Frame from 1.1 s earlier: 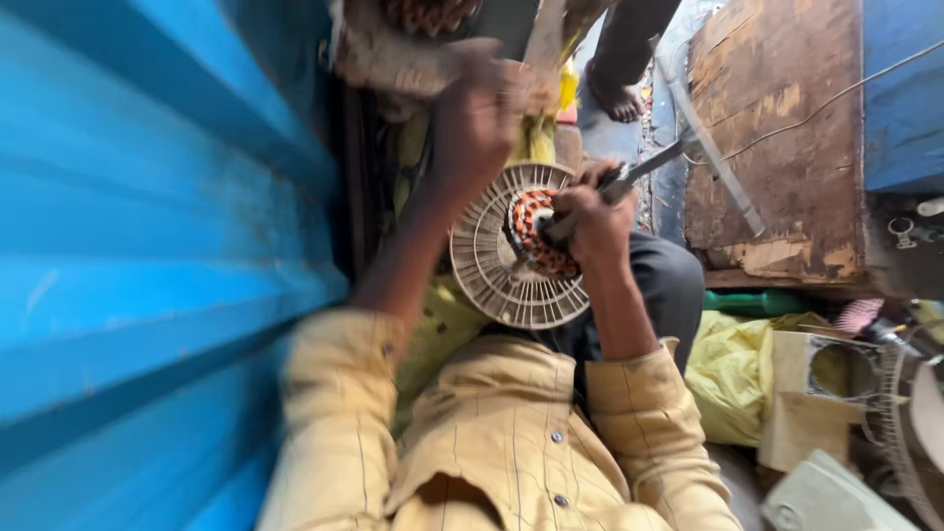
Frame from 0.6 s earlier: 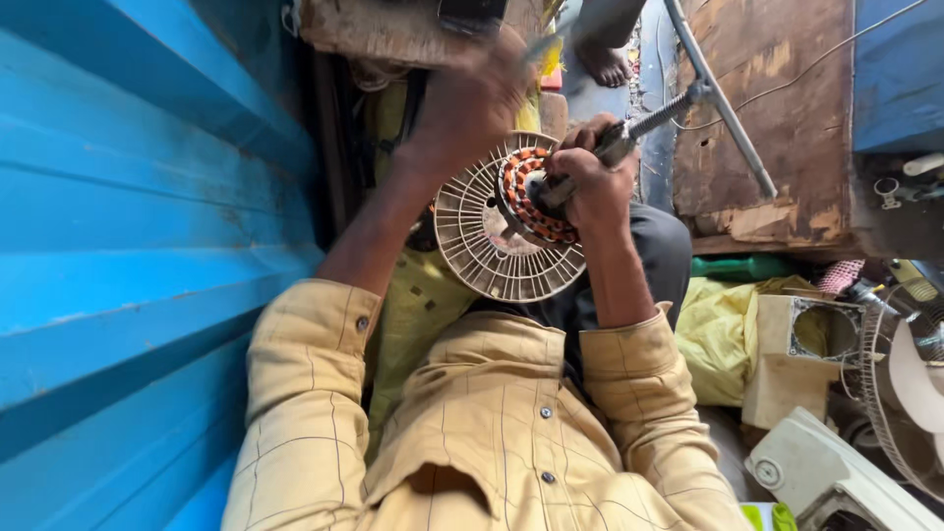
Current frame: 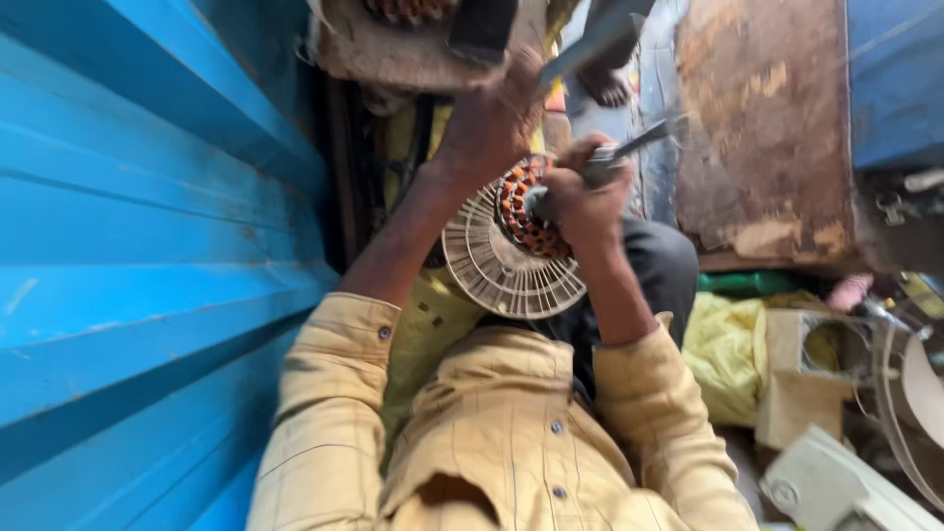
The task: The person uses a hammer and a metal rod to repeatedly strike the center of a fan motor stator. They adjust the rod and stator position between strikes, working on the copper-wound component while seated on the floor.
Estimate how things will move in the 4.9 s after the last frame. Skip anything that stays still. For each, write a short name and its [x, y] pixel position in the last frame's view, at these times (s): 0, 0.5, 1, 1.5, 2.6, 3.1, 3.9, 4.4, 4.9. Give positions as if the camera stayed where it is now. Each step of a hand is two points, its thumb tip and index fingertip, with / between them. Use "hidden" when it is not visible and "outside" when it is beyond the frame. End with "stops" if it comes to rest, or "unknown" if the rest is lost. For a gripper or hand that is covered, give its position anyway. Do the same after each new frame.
steel pipe-handled hammer: [568, 62] [447, 115] [413, 283] [432, 349] [465, 332] [465, 332] [453, 341] [446, 346] [403, 365]
copper-wound fan stator: [534, 207] [553, 207] [565, 227] [557, 233] [556, 236] [556, 222] [531, 227] stops
bearing puller with threaded rod and T-handle: [608, 159] [626, 170] [677, 180] [667, 187] [642, 204] [633, 204] [578, 201] stops
left hand: [510, 78]/[510, 68] [465, 155]/[453, 143] [422, 316]/[408, 315] [419, 374]/[413, 361] [458, 350]/[446, 343] [457, 327]/[447, 318] [473, 303]/[464, 295] [428, 346]/[425, 338] [392, 392]/[383, 379]
right hand: [555, 171]/[580, 168] [568, 179]/[593, 171] [622, 204]/[644, 195] [624, 208]/[638, 202] [603, 222]/[595, 222] [597, 210]/[592, 204] [532, 205]/[546, 200] [531, 206]/[549, 207] [533, 208]/[550, 209]

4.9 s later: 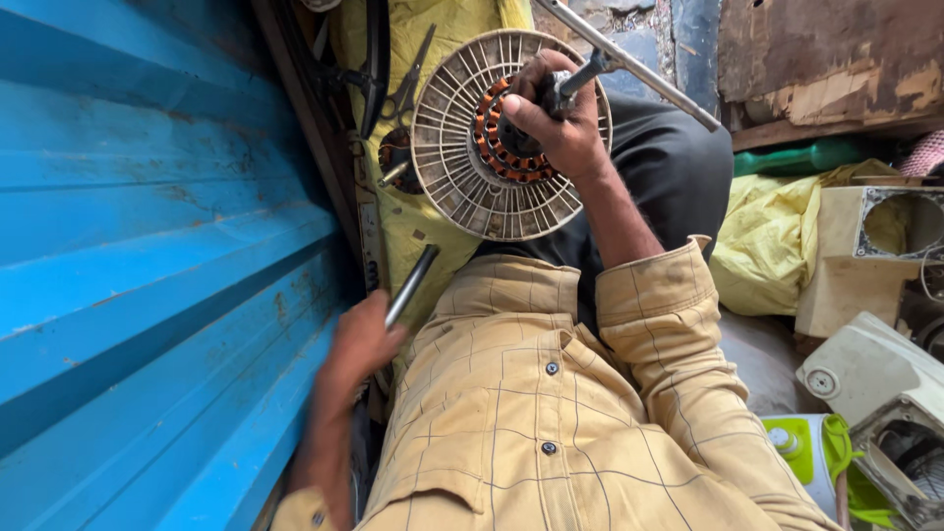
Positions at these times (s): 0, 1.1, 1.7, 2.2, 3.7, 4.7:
steel pipe-handled hammer: [404, 295] [466, 97] [459, 118] [493, 164] [387, 127] [461, 202]
copper-wound fan stator: [516, 130] [538, 140] [530, 141] [538, 149] [516, 150] [548, 125]
bearing puller with threaded rod and T-handle: [568, 86] [572, 81] [574, 84] [583, 80] [542, 112] [522, 108]
left hand: [395, 323]/[386, 311] [418, 59]/[448, 62] [384, 75]/[423, 83] [442, 85]/[436, 69] [408, 156]/[368, 131] [481, 235]/[453, 238]
right hand: [507, 103]/[530, 101] [550, 127]/[536, 108] [543, 116]/[544, 119] [545, 116]/[553, 120] [497, 129]/[492, 113] [500, 77]/[503, 102]

